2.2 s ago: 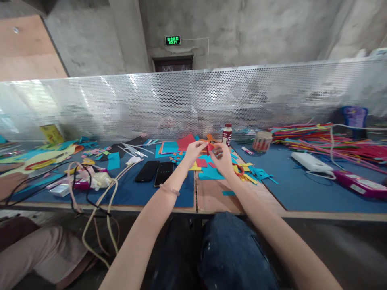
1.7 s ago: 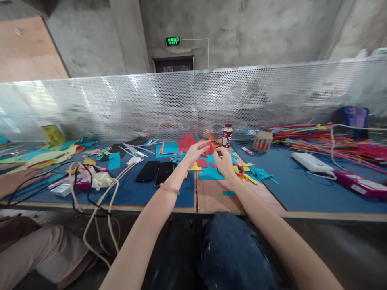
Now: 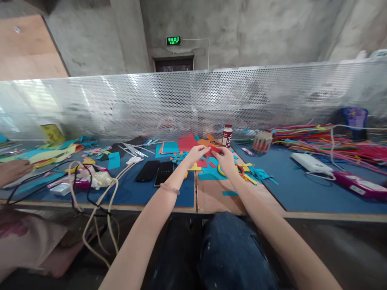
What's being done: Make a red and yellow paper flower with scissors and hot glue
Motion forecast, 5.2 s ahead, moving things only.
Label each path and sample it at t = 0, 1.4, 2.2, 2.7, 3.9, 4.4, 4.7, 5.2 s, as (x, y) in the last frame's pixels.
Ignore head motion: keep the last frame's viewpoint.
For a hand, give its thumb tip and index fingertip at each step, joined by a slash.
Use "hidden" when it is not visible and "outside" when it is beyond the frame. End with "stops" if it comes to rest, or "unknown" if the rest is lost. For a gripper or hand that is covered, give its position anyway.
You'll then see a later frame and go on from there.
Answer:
small red paper piece: (213, 150) (207, 152) (207, 152) (207, 151) (206, 153) stops
right hand: (213, 151)/(214, 150) (211, 152)/(208, 152) (209, 153)/(210, 154) (209, 154)/(211, 155) (208, 156)/(209, 155) (208, 156)/(209, 157) stops

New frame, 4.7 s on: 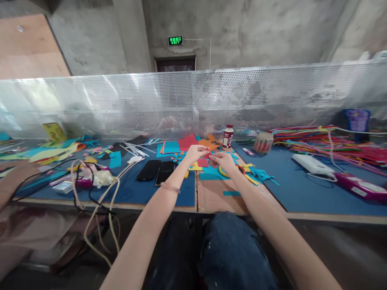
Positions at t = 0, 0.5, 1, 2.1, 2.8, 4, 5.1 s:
right hand: (209, 156)/(211, 158) (207, 158)/(209, 159) (208, 157)/(210, 160) (213, 153)/(212, 158) (215, 153)/(213, 147) (214, 154)/(211, 148) (213, 153)/(210, 149)

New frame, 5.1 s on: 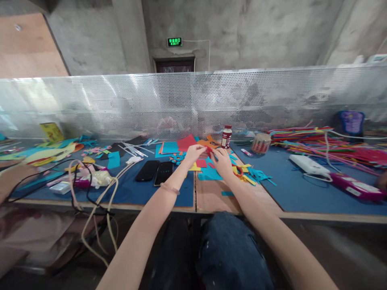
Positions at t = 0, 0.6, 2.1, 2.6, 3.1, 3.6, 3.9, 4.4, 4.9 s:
left hand: (208, 148)/(208, 150) (209, 150)/(209, 147) (211, 156)/(213, 153) (212, 155)/(213, 152) (213, 154)/(213, 151) (213, 153)/(212, 149) (212, 153)/(213, 156) stops
right hand: (212, 154)/(209, 150) (214, 152)/(210, 151) (217, 152)/(216, 151) (219, 151)/(217, 152) (219, 150)/(218, 150) (218, 149)/(222, 148) (219, 149)/(223, 147) (220, 149)/(222, 145) (220, 149)/(223, 141)

